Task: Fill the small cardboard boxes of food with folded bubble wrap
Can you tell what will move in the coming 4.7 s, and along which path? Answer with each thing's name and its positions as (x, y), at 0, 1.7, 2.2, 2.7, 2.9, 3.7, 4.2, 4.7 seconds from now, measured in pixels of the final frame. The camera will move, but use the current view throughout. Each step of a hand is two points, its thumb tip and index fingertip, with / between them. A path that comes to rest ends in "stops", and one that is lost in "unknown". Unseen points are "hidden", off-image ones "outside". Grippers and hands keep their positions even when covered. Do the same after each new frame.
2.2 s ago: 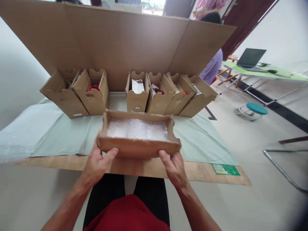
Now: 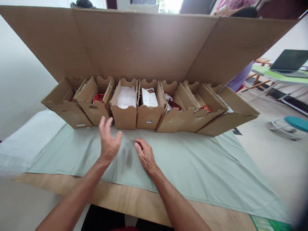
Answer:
small cardboard box of red packets: (95, 101) (172, 148) (186, 143) stops
smaller bubble wrap sheet: hidden (14, 142) (14, 142) (20, 139) (25, 140) (135, 220) (131, 196) (138, 197)
left hand: (120, 130)/(112, 116) (137, 159)/(126, 139) (77, 148)/(76, 140) (35, 145)/(30, 153) (31, 140)/(24, 149) (130, 186)/(131, 162) (121, 166)/(120, 165) (120, 171)/(118, 167)

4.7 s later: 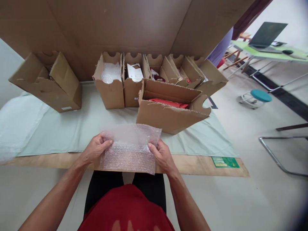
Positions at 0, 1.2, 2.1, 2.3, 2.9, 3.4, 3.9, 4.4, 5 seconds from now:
smaller bubble wrap sheet: (130, 148) (121, 144) (117, 140) (118, 139) (116, 139) (114, 153) (144, 154) (205, 84) (154, 103)
left hand: (115, 140)/(113, 139) (112, 129)/(118, 127) (121, 162)/(122, 153) (117, 156)/(120, 152) (114, 145)/(113, 138) (115, 151)/(118, 147) (143, 152)/(144, 148) (147, 109)/(157, 103) (144, 121)/(151, 120)
right hand: (149, 144)/(147, 144) (137, 160)/(135, 154) (131, 151)/(128, 151) (131, 148)/(130, 149) (125, 150)/(121, 147) (124, 154)/(123, 157) (145, 158)/(144, 151) (212, 96)/(212, 87) (154, 95)/(160, 96)

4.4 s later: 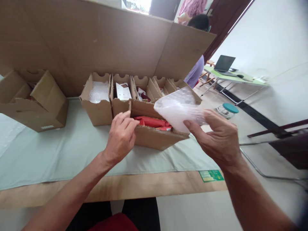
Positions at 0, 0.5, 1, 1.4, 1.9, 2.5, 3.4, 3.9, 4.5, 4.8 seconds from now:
small cardboard box of red packets: (152, 130) (153, 131) (153, 128) (155, 126) (145, 131) (131, 139) (110, 156) (35, 136) (55, 115) (64, 104)
smaller bubble wrap sheet: (178, 110) (140, 122) (135, 123) (132, 125) (133, 122) (110, 130) (80, 162) (33, 150) hidden hidden
left hand: (132, 129)/(141, 123) (130, 140)/(137, 139) (130, 138)/(136, 138) (129, 138)/(137, 134) unknown
right hand: (186, 120)/(185, 112) (140, 113)/(145, 115) unknown

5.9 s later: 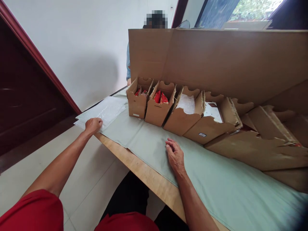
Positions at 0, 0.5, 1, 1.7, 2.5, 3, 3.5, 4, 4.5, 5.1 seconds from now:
larger bubble wrap sheet: (103, 113) (105, 114) (165, 163) (205, 192) (204, 190) (225, 201) (221, 201) (205, 191) (208, 190) (203, 188)
left hand: (102, 123)/(102, 123) (105, 113)/(103, 116) (176, 168)/(176, 165) (157, 187)/(164, 175) (151, 183)/(158, 175) (164, 174)/(160, 177) (167, 167)/(158, 165) (160, 159)/(155, 157) (182, 178)/(185, 163) (192, 208)/(197, 190)
right hand: (167, 145)/(164, 143) (166, 143)/(163, 141) (187, 171)/(185, 164) (241, 205)/(246, 192) outside outside outside (251, 230)/(252, 218) (249, 228)/(252, 217) (196, 194)/(199, 181)

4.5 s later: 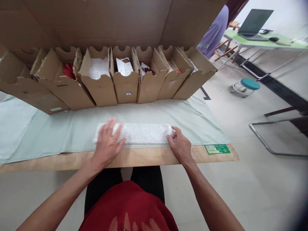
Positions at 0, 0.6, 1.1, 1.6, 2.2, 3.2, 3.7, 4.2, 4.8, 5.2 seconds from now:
larger bubble wrap sheet: (135, 133) (132, 134) (133, 135) (139, 140) (133, 156) (129, 134) stops
left hand: (123, 138)/(121, 125) (140, 150)/(141, 136) (102, 133)/(97, 132) (103, 126)/(102, 126) (111, 163)/(131, 155) (124, 148)/(121, 139) (120, 147)/(123, 146) (122, 149)/(125, 141) (122, 132)/(122, 126) (14, 92)/outside
right hand: (169, 135)/(170, 128) (138, 140)/(139, 129) (167, 131)/(164, 127) (169, 148)/(171, 147) (142, 191)/(137, 181) (136, 155)/(131, 147) (140, 147)/(139, 139) (133, 144)/(129, 142) (133, 135)/(132, 128) (133, 134)/(134, 133)

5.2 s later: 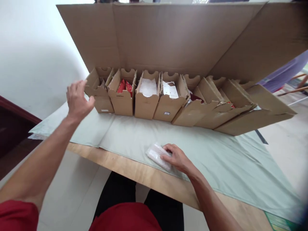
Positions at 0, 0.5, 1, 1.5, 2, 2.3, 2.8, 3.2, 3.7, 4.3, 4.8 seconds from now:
small cardboard box of red and white packets: (100, 90) (101, 107) (161, 134) (162, 131) (159, 130) (158, 128) (159, 128) (157, 129) (151, 138) (157, 142) (101, 124)
larger bubble wrap sheet: (160, 156) (163, 154) (202, 169) (255, 150) (181, 131) (173, 129) (175, 129) (176, 130) (176, 136) (183, 143) (114, 126)
left hand: (93, 96)/(89, 82) (99, 103)/(95, 106) (198, 116)/(193, 119) (142, 140)/(149, 140) (142, 142)/(149, 142) (142, 142)/(149, 142) (135, 140)/(137, 125) (141, 134)/(135, 119) (130, 144)/(126, 130) (128, 150)/(125, 132) (71, 104)/(82, 102)
right hand: (163, 156)/(164, 155) (164, 152)/(168, 153) (203, 165)/(201, 163) (253, 154)/(252, 149) (166, 123)/(168, 123) (172, 128)/(170, 127) (187, 127)/(177, 121) (181, 150)/(185, 133) (183, 160)/(185, 140) (185, 176)/(190, 150) (111, 171)/(115, 144)

